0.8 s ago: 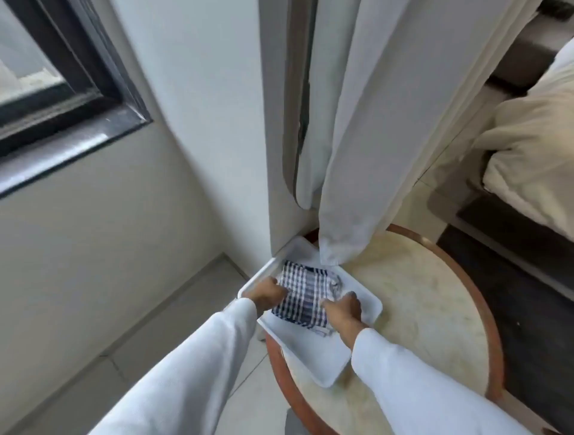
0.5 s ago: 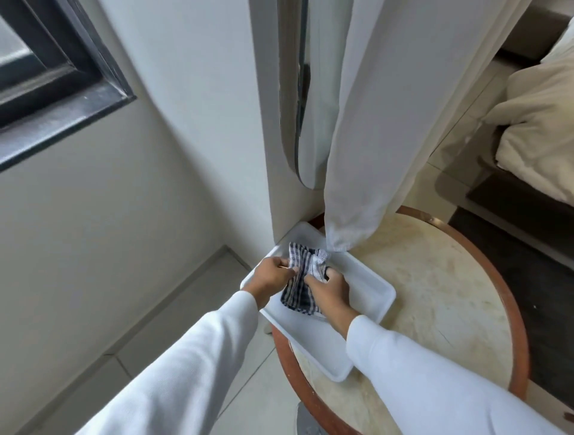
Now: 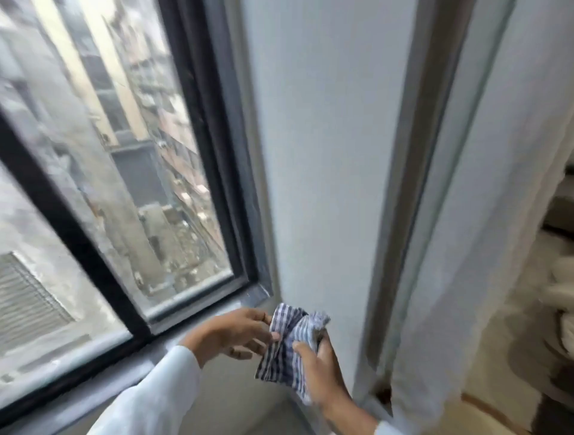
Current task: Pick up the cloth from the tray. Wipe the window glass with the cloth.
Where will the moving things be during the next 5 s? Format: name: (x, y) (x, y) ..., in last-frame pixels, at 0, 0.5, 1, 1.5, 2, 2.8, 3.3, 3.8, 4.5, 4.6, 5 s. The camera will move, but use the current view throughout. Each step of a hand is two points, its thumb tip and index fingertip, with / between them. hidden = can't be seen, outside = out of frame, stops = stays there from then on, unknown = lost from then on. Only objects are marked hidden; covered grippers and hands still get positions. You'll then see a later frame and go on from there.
checkered cloth: (291, 346) outside outside outside outside outside outside (94, 28) outside (119, 29) (104, 71)
left hand: (276, 341)/(273, 334) outside outside outside outside outside outside outside outside outside outside
right hand: (296, 345)/(298, 328) outside outside outside outside outside outside (63, 52)/(61, 6) outside (78, 42)/outside (67, 90)/(59, 41)

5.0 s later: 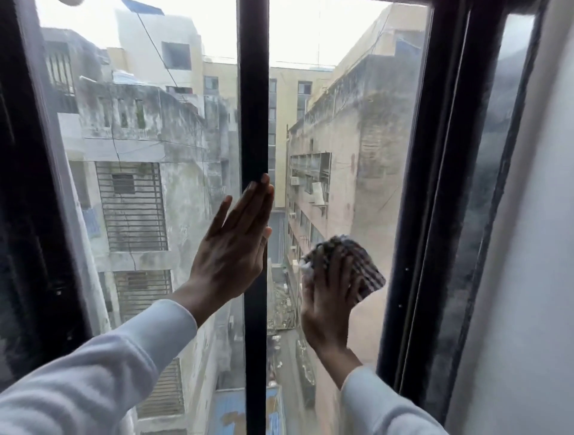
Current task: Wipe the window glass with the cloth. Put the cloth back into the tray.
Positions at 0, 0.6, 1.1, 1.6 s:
checkered cloth: (343, 268) (329, 303) (327, 299) outside
left hand: (262, 227)/(267, 184) (247, 233)/(267, 184) (303, 241)/(317, 286) outside
right hand: (308, 275)/(320, 243) (315, 299)/(312, 285) (340, 254)/(313, 253) outside

